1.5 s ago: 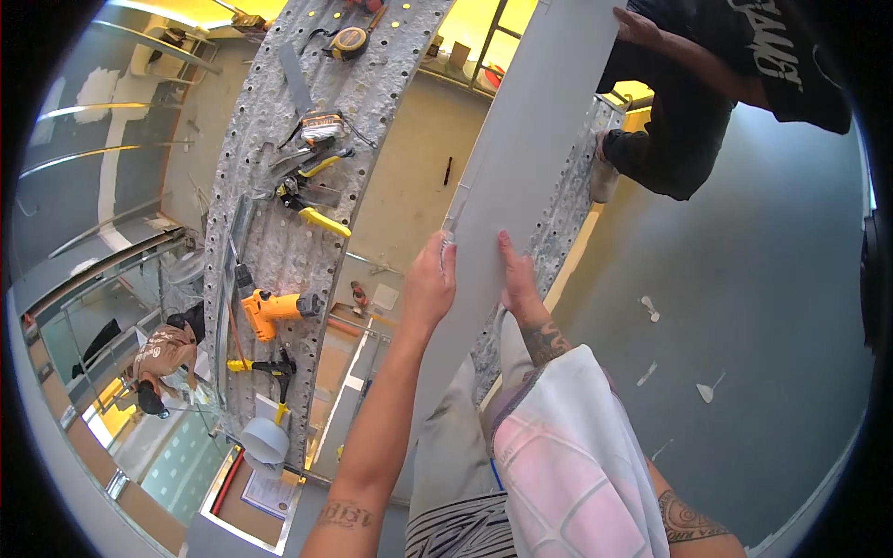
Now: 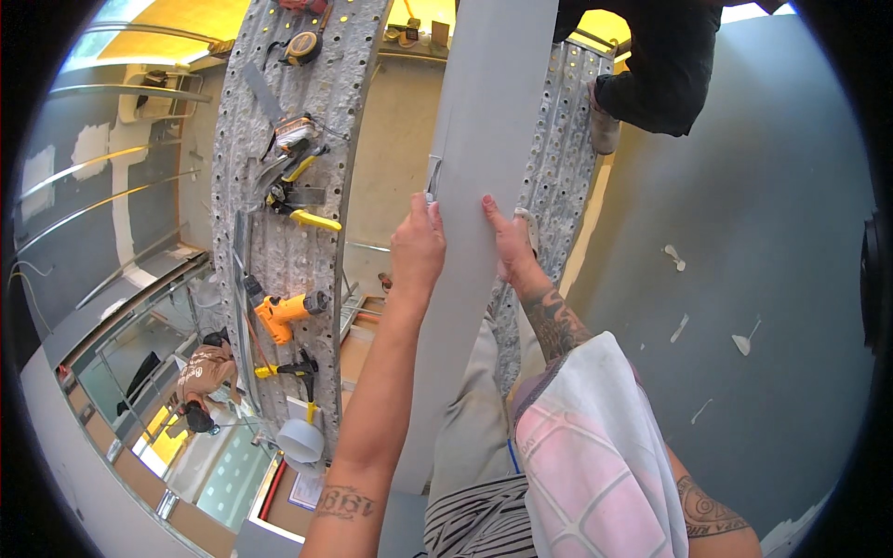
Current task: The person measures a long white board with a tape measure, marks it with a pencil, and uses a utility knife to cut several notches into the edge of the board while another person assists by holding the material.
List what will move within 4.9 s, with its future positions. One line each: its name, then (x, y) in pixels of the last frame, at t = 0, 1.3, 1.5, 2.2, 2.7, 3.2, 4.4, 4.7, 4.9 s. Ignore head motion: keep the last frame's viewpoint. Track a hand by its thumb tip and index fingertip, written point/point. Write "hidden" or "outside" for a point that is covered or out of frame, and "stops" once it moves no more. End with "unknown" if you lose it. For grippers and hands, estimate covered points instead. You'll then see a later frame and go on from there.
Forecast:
long white board: (472, 202) (465, 224) (463, 223) (477, 189) (489, 185) (491, 185) (486, 233) (470, 269) (465, 281)
silver utility knife: (431, 193) (427, 222) (426, 223) (408, 170) (419, 165) (430, 141) (413, 398) (416, 384) (421, 370)
left hand: (439, 202)/(427, 199) (435, 228)/(419, 225) (435, 232)/(418, 230) (434, 169)/(426, 176) (440, 168)/(445, 166) (436, 138)/(441, 139) (416, 393)/(413, 389) (419, 380)/(414, 374) (422, 374)/(417, 371)
right hand: (487, 194)/(478, 200) (488, 190)/(485, 209) (488, 192)/(484, 208) (493, 199)/(481, 208) (501, 201)/(488, 207) (502, 200)/(485, 207) (470, 314)/(467, 315) (475, 310)/(466, 308) (474, 301)/(465, 294)

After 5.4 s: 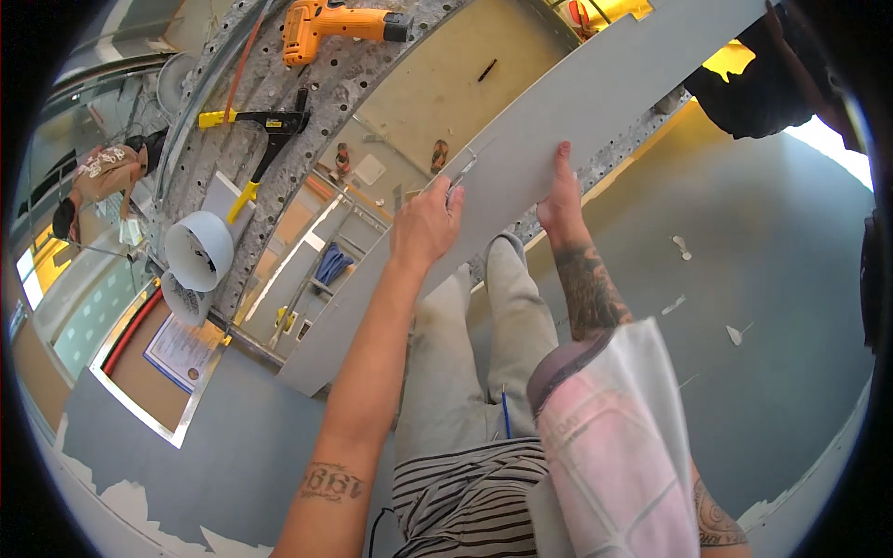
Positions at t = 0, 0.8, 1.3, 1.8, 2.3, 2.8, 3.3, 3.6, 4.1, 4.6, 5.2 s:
long white board: (530, 145) (528, 144) (524, 150) (530, 149) (530, 150) (530, 150) (530, 148) (536, 145) (547, 144) (549, 143) (554, 137)
silver utility knife: (455, 183) (444, 200) (448, 195) (461, 183) (464, 182) (460, 190) (441, 209) (432, 231) (443, 160) (415, 160) (414, 216)
left hand: (461, 189)/(446, 190) (449, 203)/(431, 204) (456, 194)/(439, 199) (467, 188)/(450, 190) (470, 188)/(452, 190) (466, 194)/(449, 193) (449, 209)/(433, 210) (447, 226)/(425, 222) (468, 167)/(457, 169) (434, 165)/(421, 175) (417, 175)/(424, 189)

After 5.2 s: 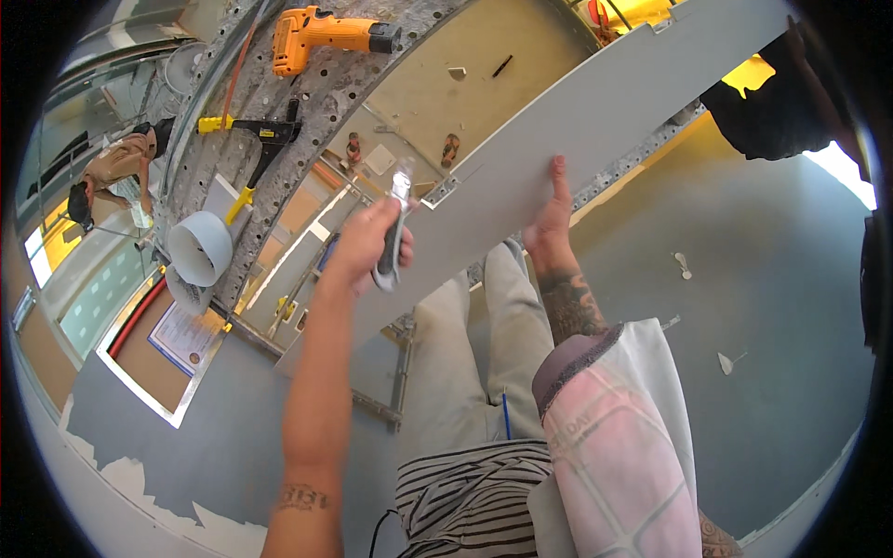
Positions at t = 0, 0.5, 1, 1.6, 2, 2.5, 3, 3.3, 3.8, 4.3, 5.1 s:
long white board: (541, 151) (537, 146) (539, 151) (466, 198) (418, 239) (418, 252) (413, 252) (407, 256) (411, 251) (407, 254) (407, 268)
silver utility knife: (392, 230) (422, 240) (378, 221) (362, 212) (325, 330) (334, 313) (335, 312) (335, 313) (332, 317) (326, 321) (329, 294)
left hand: (395, 191)/(404, 203) (424, 198)/(441, 216) (398, 214)/(396, 220) (370, 228)/(358, 214) (328, 332)/(323, 326) (335, 317)/(329, 311) (336, 318)/(328, 309) (337, 319)/(329, 316) (336, 320)/(326, 319) (329, 325)/(320, 323) (340, 310)/(341, 300)
right hand: (560, 152)/(529, 148) (554, 155)/(526, 152) (557, 155)/(525, 150) (490, 221)/(480, 219) (395, 279)/(392, 271) (396, 279)/(393, 267) (392, 282)/(388, 270) (388, 281)/(383, 270) (389, 275)/(393, 262) (391, 275)/(388, 265) (383, 294)/(381, 282)

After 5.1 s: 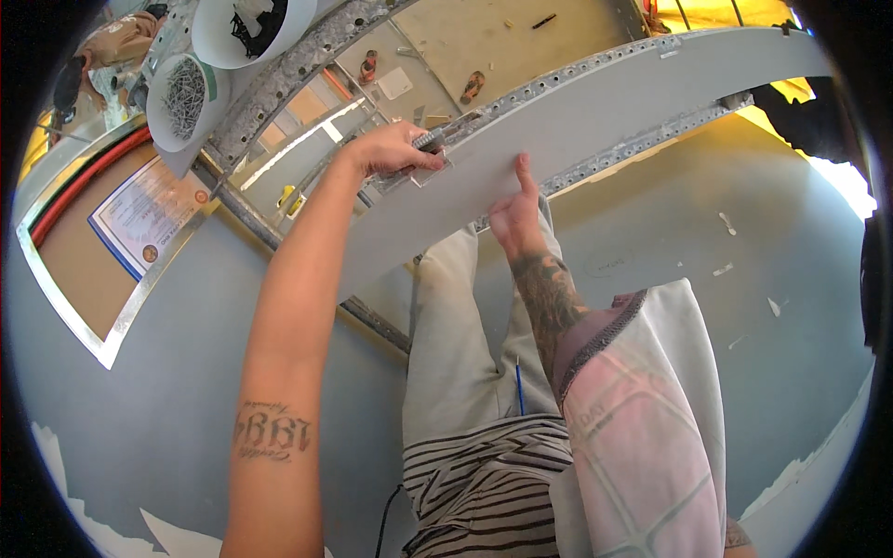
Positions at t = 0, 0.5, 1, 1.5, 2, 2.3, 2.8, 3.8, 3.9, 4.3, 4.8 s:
long white board: (561, 126) (566, 134) (572, 129) (549, 131) (518, 160) (467, 169) (454, 188) stops
silver utility knife: (427, 142) (439, 146) (358, 82) (287, 262) (355, 303) (362, 287) (358, 272) stops
left hand: (443, 166)/(438, 157) (451, 160)/(442, 164) (394, 81)/(377, 77) (301, 247)/(294, 253) (332, 293)/(346, 283) (339, 278)/(353, 268) (335, 271)/(347, 260) stops
right hand: (526, 149)/(500, 145) (527, 158)/(501, 153) (539, 151)/(512, 147) (546, 140)/(521, 137) (543, 138)/(538, 153) (428, 167)/(434, 129) (441, 193)/(436, 164) (449, 186)/(439, 160) (447, 186)/(434, 159) stops

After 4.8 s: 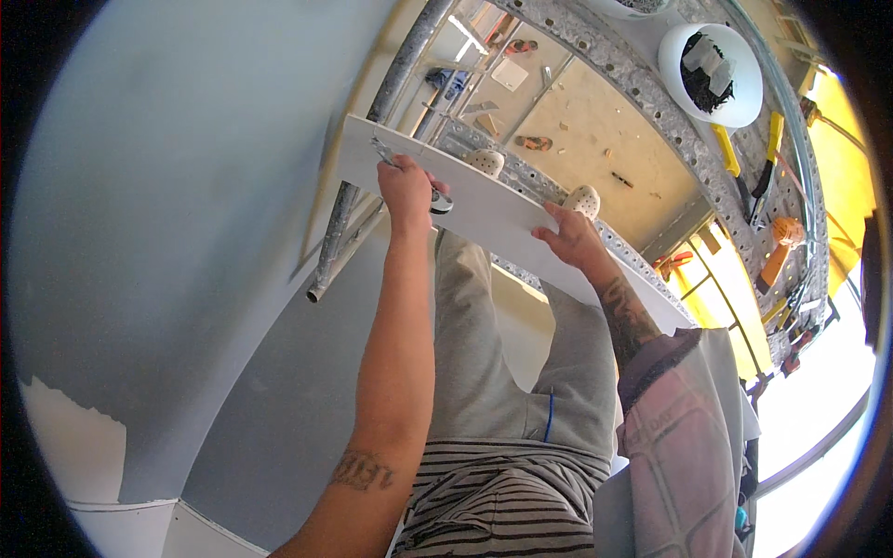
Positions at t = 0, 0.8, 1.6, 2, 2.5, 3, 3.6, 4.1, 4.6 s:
long white board: (541, 240) (540, 242) (543, 243) (541, 247) (538, 252) (546, 262) (553, 266) (562, 285) (572, 292)
silver utility knife: (413, 179) (426, 187) (452, 201) (364, 143) (392, 137) (391, 131) (386, 159) (325, 166) (382, 132)
left hand: (401, 150)/(411, 157) (418, 157)/(426, 165) (449, 175)/(455, 184) (383, 153)/(369, 133) (402, 155)/(390, 143) (389, 148)/(380, 135) (382, 163)/(372, 153) (324, 166)/(320, 165) (377, 150)/(358, 139)
right hand: (536, 230)/(544, 203) (538, 228)/(547, 207) (535, 230)/(548, 203) (541, 236)/(547, 211) (536, 246)/(551, 231) (537, 252)/(550, 241) (529, 250)/(538, 238) (512, 253)/(517, 241) (519, 259)/(522, 246)

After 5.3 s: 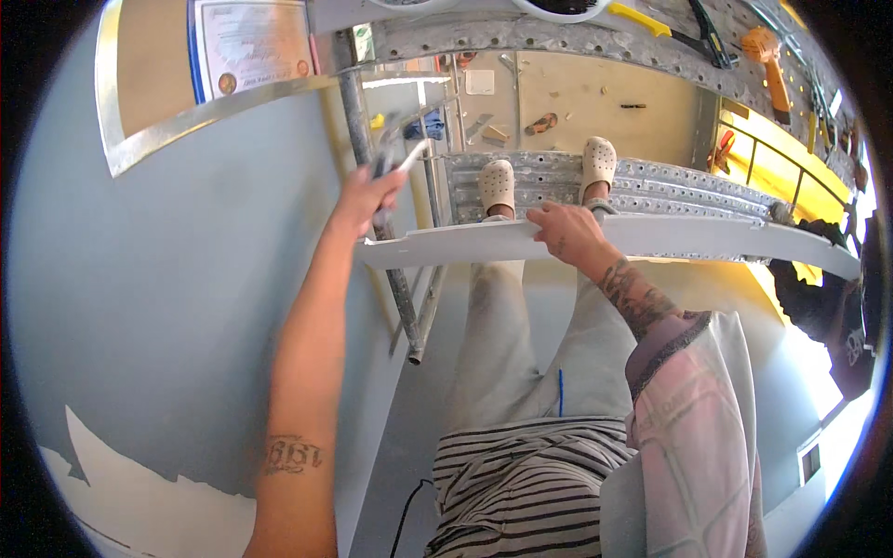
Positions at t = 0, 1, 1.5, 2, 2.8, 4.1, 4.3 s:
long white board: (607, 234) (558, 229) (646, 234) (720, 228) (790, 230) (827, 243) (830, 240)
silver utility knife: (381, 181) (386, 243) (422, 238) (417, 215) (691, 218) (850, 233) (850, 231)
left hand: (412, 177)/(406, 177) (394, 245)/(390, 252) (421, 240)/(415, 241) (410, 204)/(414, 218) (699, 227)/(691, 212) (851, 238)/(849, 229) (850, 236)/(849, 228)
right hand: (540, 238)/(535, 217) (549, 217)/(553, 195) (548, 220)/(555, 204) (511, 215)/(509, 191) (732, 329)/(731, 325) (835, 252)/(826, 242) (836, 250)/(827, 240)

